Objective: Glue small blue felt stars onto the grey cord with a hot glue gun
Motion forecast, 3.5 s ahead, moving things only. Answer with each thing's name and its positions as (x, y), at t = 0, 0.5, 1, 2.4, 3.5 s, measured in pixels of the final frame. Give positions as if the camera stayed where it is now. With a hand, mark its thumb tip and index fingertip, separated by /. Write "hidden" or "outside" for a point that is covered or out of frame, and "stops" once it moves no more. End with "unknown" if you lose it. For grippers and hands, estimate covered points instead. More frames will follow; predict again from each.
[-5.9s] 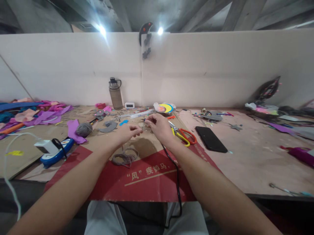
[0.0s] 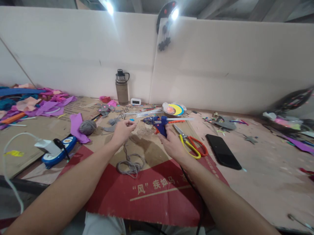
blue hot glue gun: (159, 122) (157, 124) (154, 127) (155, 126) (159, 123)
right hand: (159, 133)/(157, 124) (158, 134)/(156, 127) (157, 136)/(155, 130) (157, 136)/(156, 131) (158, 134)/(157, 123)

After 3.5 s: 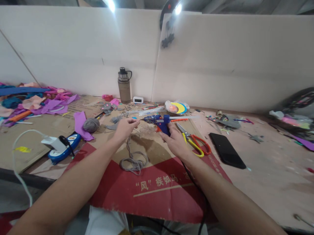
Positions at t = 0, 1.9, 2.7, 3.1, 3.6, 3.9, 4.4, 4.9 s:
left hand: (140, 122)/(139, 125) (132, 114)/(130, 117) (151, 123)/(149, 124) (154, 127)/(152, 129) (156, 129)/(152, 132) (155, 130)/(155, 129) (158, 132)/(154, 136) (155, 129)/(153, 132)
right hand: (161, 132)/(160, 121) (164, 129)/(166, 127) (157, 126)/(157, 118) (156, 128)/(156, 122) (156, 129)/(156, 128) (158, 127)/(158, 131) (159, 125)/(168, 137) (161, 125)/(162, 132)

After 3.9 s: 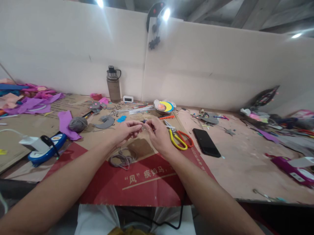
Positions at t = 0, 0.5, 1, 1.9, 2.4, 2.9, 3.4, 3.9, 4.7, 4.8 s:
small blue felt star: (123, 118) (123, 118) (123, 118) (123, 118) (123, 118) (126, 119) (125, 112) (149, 117) (145, 131) (144, 133)
left hand: (143, 127)/(143, 126) (145, 128)/(142, 133) (143, 126)/(141, 129) (142, 124)/(138, 129) (122, 116)/(122, 118) (124, 120)/(123, 120) (122, 113)/(122, 114) (143, 119)/(141, 118) (148, 126)/(148, 126) (149, 127)/(147, 130)
right hand: (145, 124)/(146, 127) (146, 122)/(155, 133) (147, 122)/(149, 128) (143, 125)/(141, 121) (150, 121)/(150, 124) (145, 127)/(144, 125) (145, 127)/(144, 127) (152, 120)/(150, 120) (147, 123)/(147, 124) (146, 123)/(145, 123)

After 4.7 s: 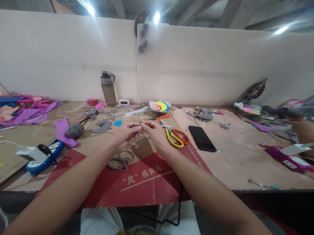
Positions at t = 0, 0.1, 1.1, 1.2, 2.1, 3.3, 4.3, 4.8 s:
yellow and red handled scissors: (174, 135) (174, 135) (185, 132) (187, 133) hidden (158, 142) (182, 141) (188, 143)
small blue felt star: (137, 133) (136, 135) hidden hidden hidden hidden (126, 134) (129, 130)
left hand: (142, 128)/(143, 127) (143, 128)/(142, 131) (136, 124)/(133, 127) (136, 123)/(133, 126) (140, 127)/(138, 130) (140, 128)/(139, 131) (137, 124)/(136, 127) (135, 121)/(136, 125)
right hand: (142, 124)/(142, 125) (140, 125)/(140, 125) (187, 136)/(187, 130) (184, 139)/(181, 126) unknown

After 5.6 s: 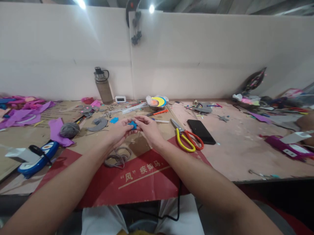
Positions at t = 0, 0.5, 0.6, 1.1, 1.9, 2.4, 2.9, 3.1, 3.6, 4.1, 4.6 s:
left hand: (136, 127)/(137, 122) (140, 129)/(140, 126) (141, 130)/(140, 126) (140, 132)/(140, 128) (137, 126)/(135, 126) stops
right hand: (135, 121)/(135, 119) (135, 122)/(134, 122) (136, 122)/(135, 123) (136, 123)/(134, 125) (139, 124)/(137, 126) (139, 125)/(137, 128) (137, 126)/(136, 127) (137, 126)/(136, 127) (137, 125)/(137, 126) (138, 123)/(138, 128) (137, 123)/(138, 128)

